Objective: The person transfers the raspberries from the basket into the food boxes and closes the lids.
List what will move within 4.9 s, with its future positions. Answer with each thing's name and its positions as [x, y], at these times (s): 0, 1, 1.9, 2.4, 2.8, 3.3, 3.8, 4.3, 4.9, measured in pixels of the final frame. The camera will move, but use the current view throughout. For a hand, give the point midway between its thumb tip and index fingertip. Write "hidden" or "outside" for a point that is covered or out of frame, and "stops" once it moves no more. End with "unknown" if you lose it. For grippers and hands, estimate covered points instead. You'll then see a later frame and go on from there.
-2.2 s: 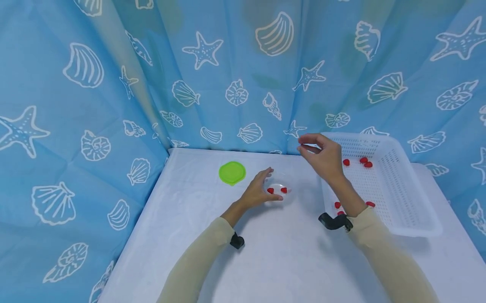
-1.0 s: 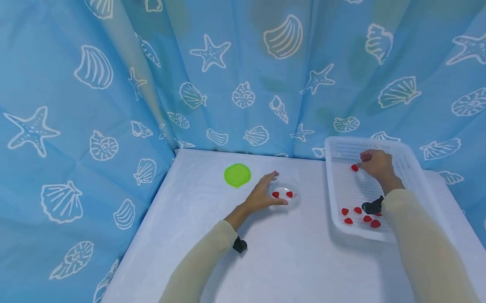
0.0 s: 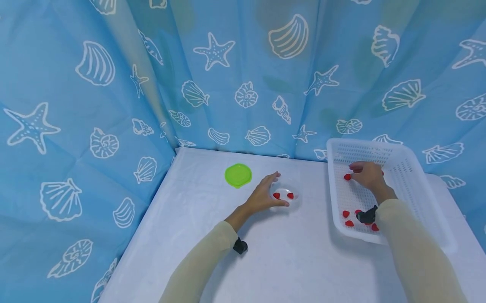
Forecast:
red raspberry: [348, 177] [342, 178] [340, 178] [343, 170] [342, 163] [333, 159] [316, 159] [305, 159] [291, 167]
right hand: [348, 171] [340, 177] [337, 179] [341, 171] [342, 164] [334, 160] [317, 159] [307, 159] [293, 168]

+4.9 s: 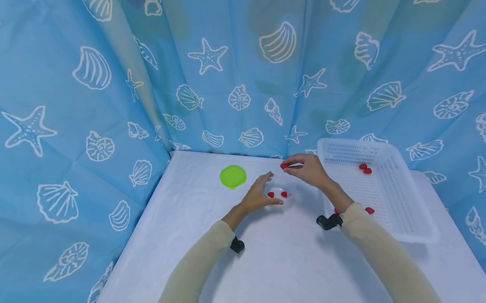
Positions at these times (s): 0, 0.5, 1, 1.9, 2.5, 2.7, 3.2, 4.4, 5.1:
red raspberry: [283, 166] [279, 177] [277, 183] [275, 190] [280, 199] stops
right hand: [286, 167] [281, 177] [279, 182] [277, 189] [277, 187] [280, 177] [308, 158] [356, 196] [360, 207]

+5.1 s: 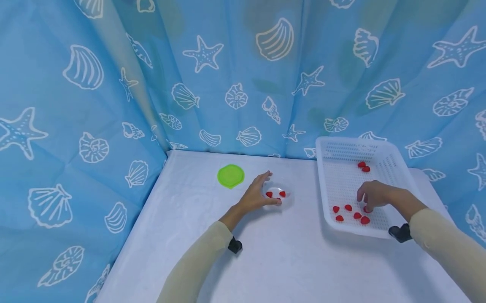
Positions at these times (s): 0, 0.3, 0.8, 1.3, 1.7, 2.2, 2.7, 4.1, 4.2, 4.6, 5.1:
red raspberry: [368, 209] [368, 209] [366, 209] [364, 208] [354, 200] [341, 177] [325, 166] [277, 173] [276, 176] [275, 185] [275, 191]
right hand: [359, 206] [355, 202] [358, 207] [356, 206] [350, 200] [338, 178] [325, 166] [278, 173] [277, 176] [276, 184] [275, 191]

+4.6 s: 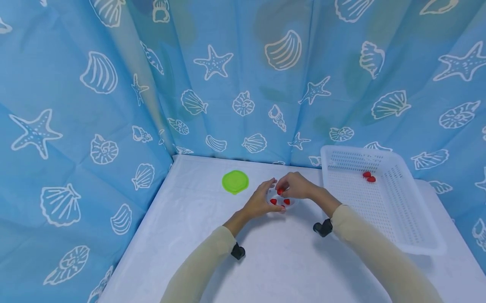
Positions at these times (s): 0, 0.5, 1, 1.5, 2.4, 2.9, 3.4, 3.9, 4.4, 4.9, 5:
red raspberry: [279, 192] [279, 197] [279, 201] stops
red raspberry: [371, 179] [371, 179] [371, 179] [371, 179] [371, 179] [370, 179] [370, 179] [351, 180] [346, 184] [342, 189] [342, 190]
right hand: [280, 191] [279, 197] [279, 200] [285, 189] [340, 160] [358, 171] [361, 180] [358, 182] unknown

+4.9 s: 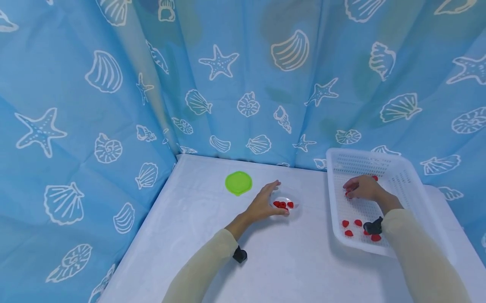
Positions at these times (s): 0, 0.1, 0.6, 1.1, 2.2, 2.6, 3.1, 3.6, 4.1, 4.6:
red raspberry: [348, 193] [347, 194] [348, 195] [348, 199] [351, 188] [350, 177] [332, 164] [308, 163] [289, 178] [286, 190]
right hand: [343, 189] [343, 191] [344, 191] [347, 196] [350, 181] [349, 173] [333, 162] [310, 160] [291, 176] [286, 186]

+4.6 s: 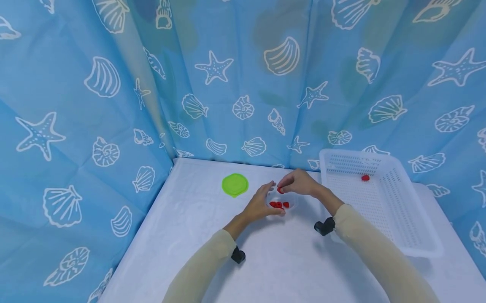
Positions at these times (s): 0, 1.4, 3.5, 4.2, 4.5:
red raspberry: [281, 190] [273, 199] stops
red raspberry: [365, 178] [365, 178] hidden [340, 192] [339, 193]
right hand: [281, 187] [292, 172] unknown

